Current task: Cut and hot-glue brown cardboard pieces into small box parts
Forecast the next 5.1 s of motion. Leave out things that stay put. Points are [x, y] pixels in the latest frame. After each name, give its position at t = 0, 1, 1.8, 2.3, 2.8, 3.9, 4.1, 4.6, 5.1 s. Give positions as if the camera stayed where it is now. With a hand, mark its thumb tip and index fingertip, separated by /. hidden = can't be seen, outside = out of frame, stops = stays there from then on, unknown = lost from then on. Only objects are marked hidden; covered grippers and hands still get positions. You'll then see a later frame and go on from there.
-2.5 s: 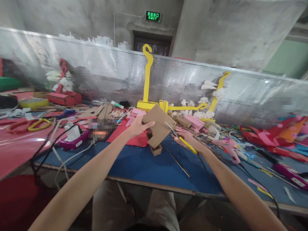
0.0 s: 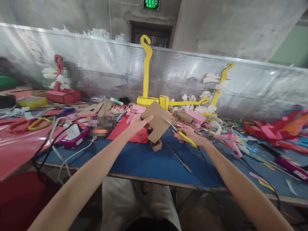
flat brown cardboard piece: [157, 120] [155, 119] [145, 105] [149, 106] [150, 102] [149, 102] stops
yellow and red handled scissors: [181, 133] [179, 133] [180, 131] [180, 131] [173, 133] stops
left hand: [154, 118]/[152, 119] [153, 116]/[150, 116] [145, 112]/[144, 110] [150, 115]/[150, 114] [148, 111]/[147, 109] stops
right hand: [174, 137]/[177, 138] [174, 136]/[175, 136] [175, 133]/[175, 133] [177, 133]/[174, 135] [167, 137]/[169, 134] [165, 139]/[170, 137] [165, 137]/[170, 136] [167, 136]/[168, 134] [168, 136]/[169, 136]

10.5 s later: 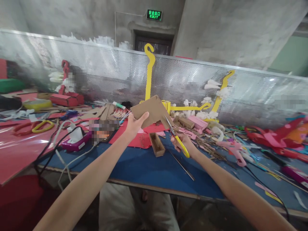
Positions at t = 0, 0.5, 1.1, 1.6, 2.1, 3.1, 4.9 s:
flat brown cardboard piece: [151, 111] [151, 111] [151, 112] [151, 112] [150, 112] [149, 113] [154, 117]
yellow and red handled scissors: [177, 138] [177, 138] [176, 138] [174, 138] [173, 137] [175, 135] [182, 131]
right hand: [170, 139]/[174, 143] [171, 139]/[174, 144] [172, 147]/[171, 144] [170, 146]/[171, 145] [171, 148]/[174, 146] [176, 140]/[171, 141] [179, 133]/[179, 130]

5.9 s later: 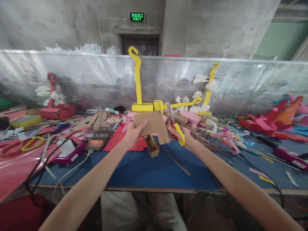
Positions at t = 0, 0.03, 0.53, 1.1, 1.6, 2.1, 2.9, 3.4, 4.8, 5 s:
flat brown cardboard piece: [152, 124] [150, 122] [145, 121] [147, 122] [154, 129] [145, 120] [152, 127] [156, 139] stops
yellow and red handled scissors: [177, 127] [175, 128] [180, 136] stops
slim metal craft knife: [179, 164] [179, 164] [169, 156] [190, 132] [174, 123] [178, 124] [183, 127] [181, 127] [169, 127] [170, 131]
small open brown cardboard box: [152, 146] [152, 146] [152, 146] [152, 146] [152, 146] [152, 146] [138, 143] [132, 140] [128, 138] [128, 138]
left hand: [147, 122]/[146, 121] [146, 121]/[144, 119] [141, 119]/[138, 118] [142, 121]/[139, 119] [151, 125]/[145, 120] [141, 117]/[140, 115] [145, 124]/[146, 123] [151, 139]/[152, 132] [154, 146]/[155, 136] [154, 147]/[155, 137]
right hand: [169, 130]/[169, 132] [169, 130]/[170, 131] [172, 158]/[175, 159] [187, 132]/[184, 132] [173, 121]/[171, 117] [178, 123]/[174, 123] [179, 126]/[178, 127] [176, 124]/[174, 121] [161, 127]/[163, 130] [159, 130]/[164, 133]

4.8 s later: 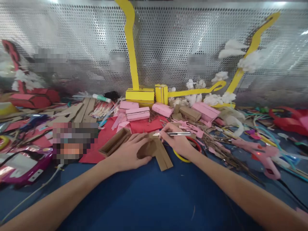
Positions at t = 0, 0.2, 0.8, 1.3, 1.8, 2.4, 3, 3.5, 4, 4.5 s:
slim metal craft knife: [173, 134] [175, 138] [173, 144] [172, 145] [167, 138] [166, 133] [167, 133] stops
right hand: [161, 132]/[164, 136] [159, 135]/[166, 139] [157, 138]/[164, 141] [157, 138]/[163, 142] [152, 135]/[162, 140] [156, 134]/[161, 136] [158, 136]/[161, 137] stops

